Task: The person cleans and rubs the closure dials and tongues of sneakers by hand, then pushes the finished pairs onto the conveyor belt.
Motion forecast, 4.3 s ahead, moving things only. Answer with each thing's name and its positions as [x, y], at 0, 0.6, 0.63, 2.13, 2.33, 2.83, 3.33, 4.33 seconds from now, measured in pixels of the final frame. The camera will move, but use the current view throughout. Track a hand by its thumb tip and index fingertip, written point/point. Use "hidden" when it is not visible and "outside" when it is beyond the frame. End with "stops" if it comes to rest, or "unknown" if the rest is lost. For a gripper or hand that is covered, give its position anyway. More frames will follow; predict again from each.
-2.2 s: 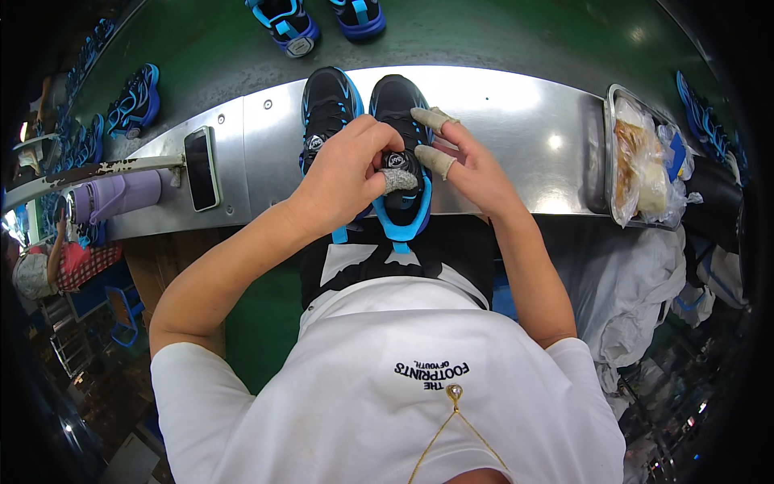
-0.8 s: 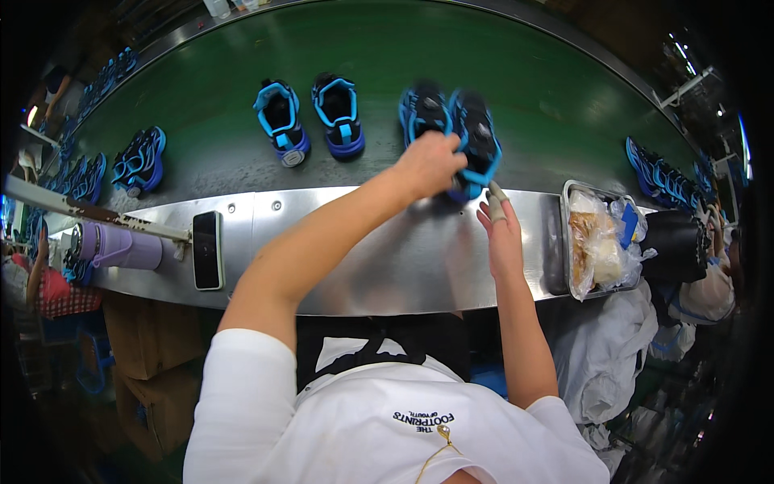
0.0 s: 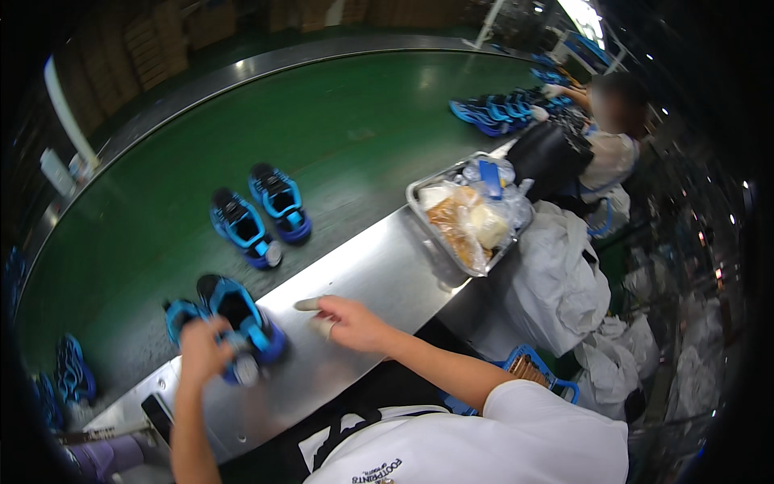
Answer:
black and blue sneaker: [208, 340] [253, 403] [252, 405] [258, 389] [260, 389] [262, 392] [248, 391] [255, 399]
black and blue sneaker: [244, 318] [288, 391] [282, 393] [278, 378] [279, 376] [282, 376] [282, 389] [286, 370]
left hand: [246, 368]/[237, 353] [261, 400]/[238, 365] [258, 395]/[242, 360] [265, 408]/[267, 386] [264, 408]/[268, 387] [272, 418]/[278, 397] [290, 424]/[281, 396] [312, 393]/[319, 378]
right hand: [308, 339]/[285, 307] [303, 365]/[267, 348] [305, 369]/[266, 353] [319, 362]/[275, 350] [318, 359]/[276, 348] [319, 381]/[279, 373] [295, 363]/[271, 347] [300, 366]/[268, 356]

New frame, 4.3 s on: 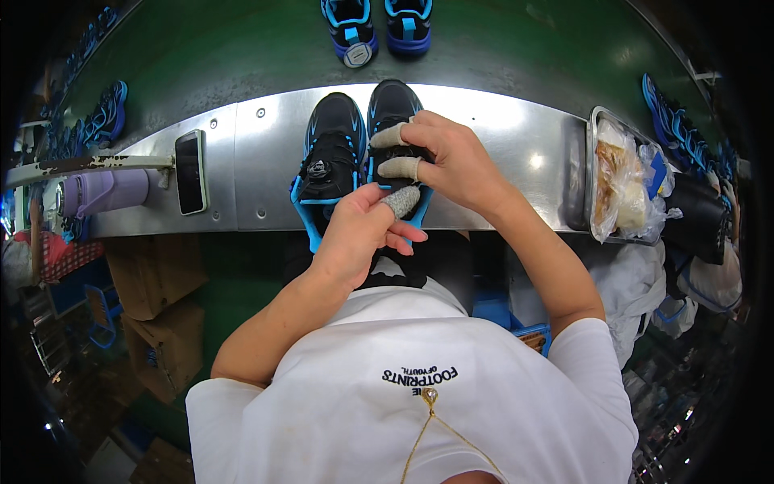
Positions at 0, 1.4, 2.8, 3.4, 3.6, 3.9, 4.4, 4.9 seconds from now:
left hand: [394, 203]/[410, 194] [400, 199]/[412, 186] [404, 188]/[416, 185] [404, 194]/[417, 192] [404, 194]/[417, 192] [405, 198]/[418, 197] [397, 169]/[388, 147] [384, 181]/[395, 150]
right hand: [404, 168]/[378, 135] [404, 170]/[382, 137] [430, 146]/[419, 112] [400, 173]/[385, 136] [400, 169]/[386, 132] [395, 164]/[377, 130] [387, 192]/[394, 124] [403, 191]/[405, 128]

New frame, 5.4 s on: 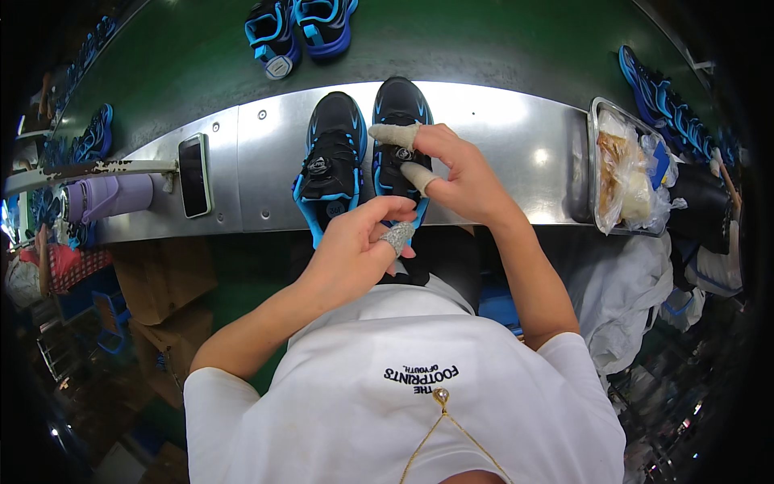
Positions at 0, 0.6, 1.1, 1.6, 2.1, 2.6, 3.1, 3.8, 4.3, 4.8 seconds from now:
black and blue sneaker: [330, 166] [330, 166] [330, 166] [342, 170] [359, 185] [346, 183] [351, 184] [342, 184] [343, 182] [345, 177]
black and blue sneaker: [400, 152] [396, 153] [394, 154] [452, 150] [472, 145] stops
left hand: [394, 236]/[413, 208] [396, 215]/[410, 200] [398, 221]/[416, 203] [337, 182]/[344, 169] [354, 212]/[363, 187] [342, 211]/[356, 176] [333, 205]/[351, 164] [321, 226]/[342, 223] [337, 219]/[353, 208] [334, 207]/[351, 200]
right hand: [407, 175]/[384, 136] [417, 169]/[396, 129] [404, 174]/[388, 150] [491, 180]/[482, 125] [359, 117]/[358, 100] [341, 101]/[336, 92] [339, 106]/[340, 100] [320, 110]/[311, 94] [297, 156]/[283, 140] [281, 132]/[285, 130]

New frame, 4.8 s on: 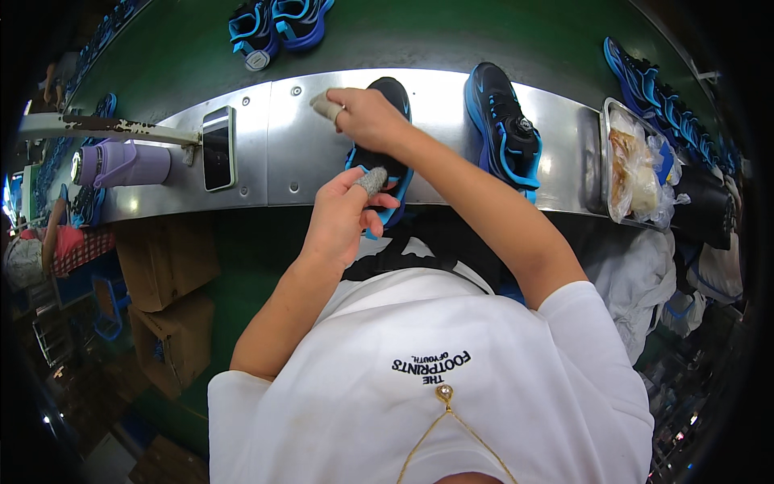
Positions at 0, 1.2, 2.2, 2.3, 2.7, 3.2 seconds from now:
black and blue sneaker: [380, 155] [384, 162] [383, 159] [384, 158] [386, 147] [388, 119]
black and blue sneaker: [504, 131] [504, 131] [504, 131] [504, 131] [504, 131] [446, 130]
left hand: [372, 180]/[388, 175] [384, 173]/[395, 137] [384, 175]/[401, 151] [382, 177]/[399, 153] [402, 246]/[438, 193] [419, 212]/[453, 181]
right hand: [320, 105]/[321, 106] [372, 82]/[379, 81] [372, 82]/[376, 80] [375, 82]/[377, 78] [534, 95]/[513, 94] [485, 107]/[459, 105]

